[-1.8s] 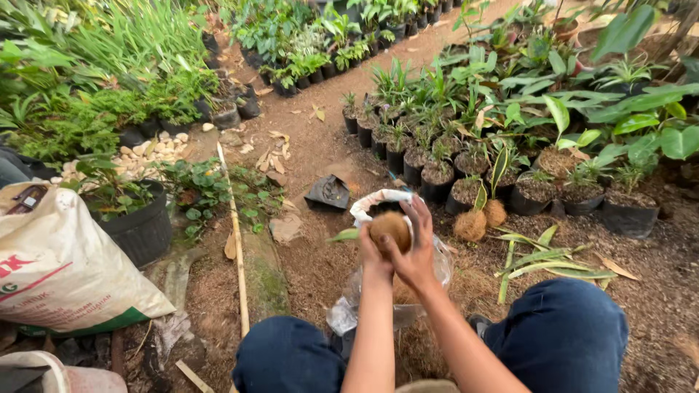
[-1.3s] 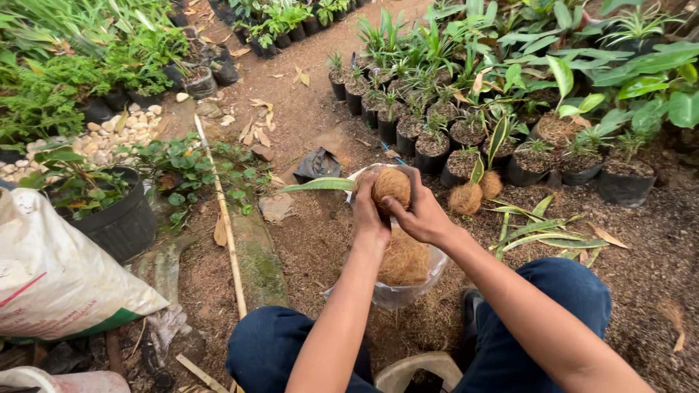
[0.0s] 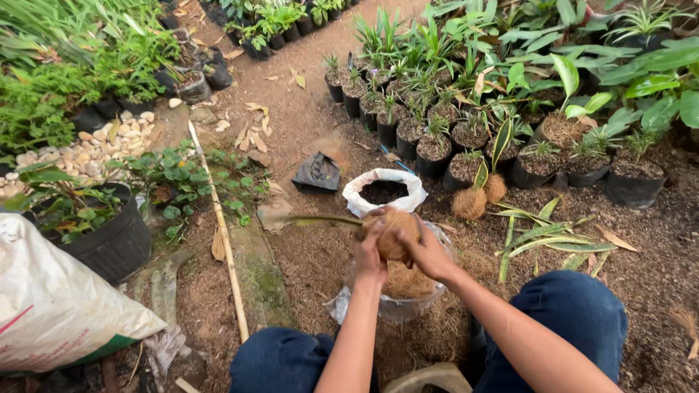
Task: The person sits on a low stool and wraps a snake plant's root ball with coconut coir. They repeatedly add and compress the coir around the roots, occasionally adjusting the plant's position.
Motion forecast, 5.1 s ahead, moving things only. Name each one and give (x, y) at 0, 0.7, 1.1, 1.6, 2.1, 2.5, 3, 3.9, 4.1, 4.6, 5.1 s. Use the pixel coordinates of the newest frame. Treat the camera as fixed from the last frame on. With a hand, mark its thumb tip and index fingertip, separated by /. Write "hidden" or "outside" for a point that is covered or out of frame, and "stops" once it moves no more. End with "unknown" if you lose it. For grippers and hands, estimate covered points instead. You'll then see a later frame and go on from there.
snake plant with coir-wrapped root ball: (391, 233) (406, 208) (385, 228) (405, 222) (410, 229) (412, 212) (411, 218) (400, 225) (392, 228) (387, 233) (383, 232)
left hand: (382, 221)/(381, 212) (386, 186)/(386, 178) (367, 206)/(369, 202) (355, 220)/(344, 190) (395, 211)/(401, 197) (373, 202)/(373, 190) (392, 213)/(396, 198) (380, 223)/(374, 211) (372, 225)/(366, 209) (384, 240)/(387, 209) (388, 250)/(379, 216)
right hand: (398, 233)/(408, 215) (401, 237)/(410, 184) (396, 235)/(395, 212) (392, 252)/(414, 199) (400, 251)/(418, 206) (401, 235)/(426, 189) (399, 237)/(423, 199) (399, 253)/(404, 215) (391, 253)/(395, 210) (389, 242)/(399, 202) (404, 222)/(401, 222)

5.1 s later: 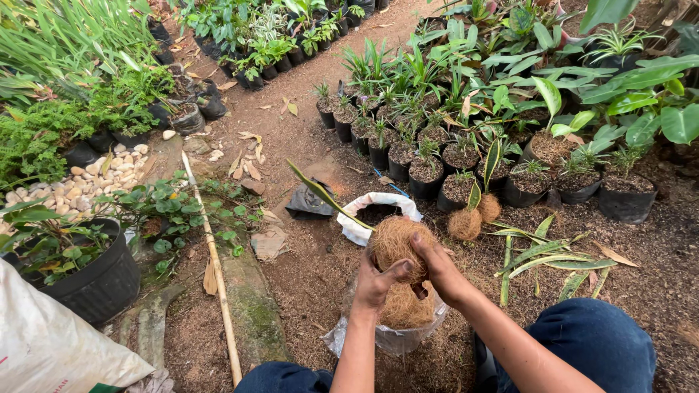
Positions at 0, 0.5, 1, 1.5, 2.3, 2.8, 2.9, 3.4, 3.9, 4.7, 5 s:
snake plant with coir-wrapped root ball: (400, 248) (398, 242) (397, 247) (383, 253) (401, 253) (397, 269) (399, 267) (403, 252) (405, 245) (404, 238) (455, 243)
left hand: (409, 267)/(396, 231) (413, 262)/(395, 227) (423, 267)/(384, 231) (412, 269)/(378, 232) (414, 283)/(383, 222) (381, 250)/(388, 240) (380, 247)/(385, 235) (398, 247)/(390, 228) (379, 237)/(377, 227) (370, 230)/(371, 224) (429, 227)/(438, 225)
right hand: (422, 237)/(416, 238) (449, 219)/(428, 219) (418, 251)/(424, 208) (409, 242)/(399, 231) (421, 238)/(407, 235) (417, 249)/(394, 250) (417, 254)/(394, 247) (412, 265)/(407, 264) (431, 257)/(417, 250) (436, 270)/(459, 215) (449, 255)/(453, 222)

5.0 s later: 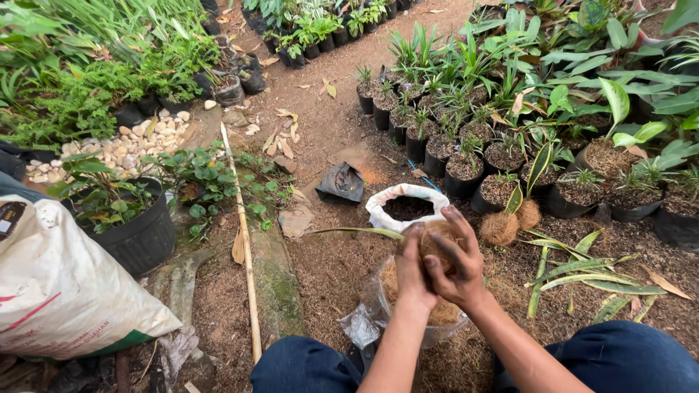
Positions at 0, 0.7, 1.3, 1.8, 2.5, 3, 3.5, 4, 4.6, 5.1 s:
snake plant with coir-wrapped root ball: (435, 247) (432, 263) (434, 193) (432, 197) (432, 204) (412, 199) (432, 210) (416, 207) (434, 195) (449, 210)
left hand: (414, 230)/(425, 228) (440, 259)/(444, 234) (443, 176)/(427, 169) (431, 181)/(430, 175) (419, 186)/(418, 178) (390, 180)/(390, 173) (417, 202)/(414, 187) (414, 200)/(413, 175) (389, 179)/(412, 167) (439, 208)/(438, 176)
right hand: (424, 257)/(431, 228) (456, 230)/(450, 227) (462, 183)/(467, 170) (421, 232)/(449, 174) (445, 181)/(437, 186) (428, 227)/(452, 170) (429, 222)/(438, 178) (437, 193)/(422, 178) (465, 187)/(440, 184) (484, 179)/(434, 201)

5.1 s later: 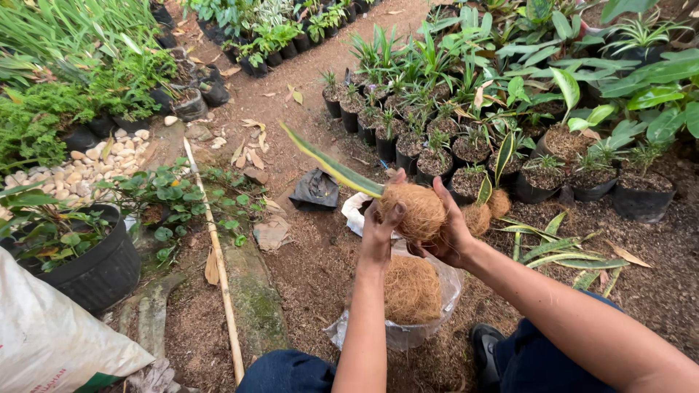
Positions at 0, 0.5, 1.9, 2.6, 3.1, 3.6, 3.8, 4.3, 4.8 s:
snake plant with coir-wrapped root ball: (412, 212) (377, 215) (406, 206) (394, 213) (399, 221) (402, 225) (395, 221) (414, 233) (423, 241)
left hand: (401, 212)/(398, 179) (348, 198)/(365, 190) (382, 193)/(383, 189) (337, 189)/(354, 170) (337, 185)/(356, 176) (377, 196)/(401, 179) (370, 200)/(393, 182) (395, 201)/(425, 192) (406, 201)/(434, 189)
right hand: (441, 179)/(397, 204) (412, 206)/(410, 190) (410, 235)/(404, 187) (406, 233)/(398, 219) (411, 242)/(402, 246) (410, 244)/(399, 243) (407, 244)/(384, 233) (405, 264)/(396, 236) (417, 259)/(414, 239)

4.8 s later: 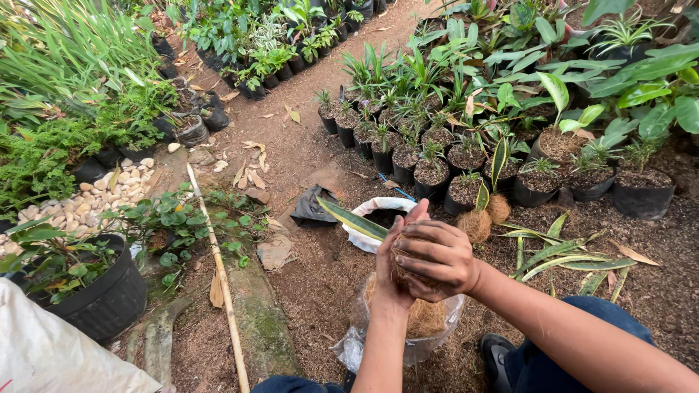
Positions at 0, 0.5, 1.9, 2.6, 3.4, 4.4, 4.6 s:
snake plant with coir-wrapped root ball: (413, 259) (391, 240) (405, 207) (414, 199) (421, 205) stops
left hand: (395, 220)/(422, 206) (359, 223)/(378, 208) (393, 224)/(363, 191) (395, 217)/(385, 204) (400, 220)/(382, 202) (400, 224)/(376, 200) (403, 223)/(385, 199)
right hand: (407, 277)/(402, 258) (404, 262)/(396, 206) (397, 235)/(420, 185) (418, 224)/(424, 179) (418, 206)/(425, 184) stops

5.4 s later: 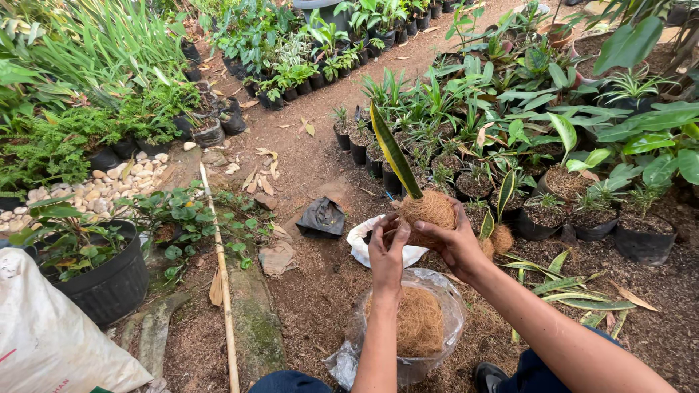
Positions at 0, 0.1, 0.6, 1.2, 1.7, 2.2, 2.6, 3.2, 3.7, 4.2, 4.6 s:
snake plant with coir-wrapped root ball: (426, 217) (424, 218) (424, 217) (419, 223) (417, 222) (421, 217) (427, 208) (449, 209) (465, 210) (453, 216) (422, 228)
left hand: (405, 228)/(398, 215) (402, 227)/(397, 218) (404, 228)/(395, 218) (392, 232)/(388, 222) (385, 232)/(384, 224) (388, 228)/(385, 219) (389, 228)/(387, 221) (369, 233)/(364, 230) (383, 293)/(385, 286) (392, 270)/(388, 263) (364, 206)/(361, 182)
right hand: (422, 225)/(436, 197) (421, 227)/(436, 199) (421, 224)/(436, 198) (419, 222)/(428, 206) (416, 220)/(425, 206) (422, 213)/(444, 203) (438, 198)/(428, 203) (465, 195)/(451, 196) (482, 196)/(466, 203) (467, 202)/(451, 210) (445, 206)/(405, 210)

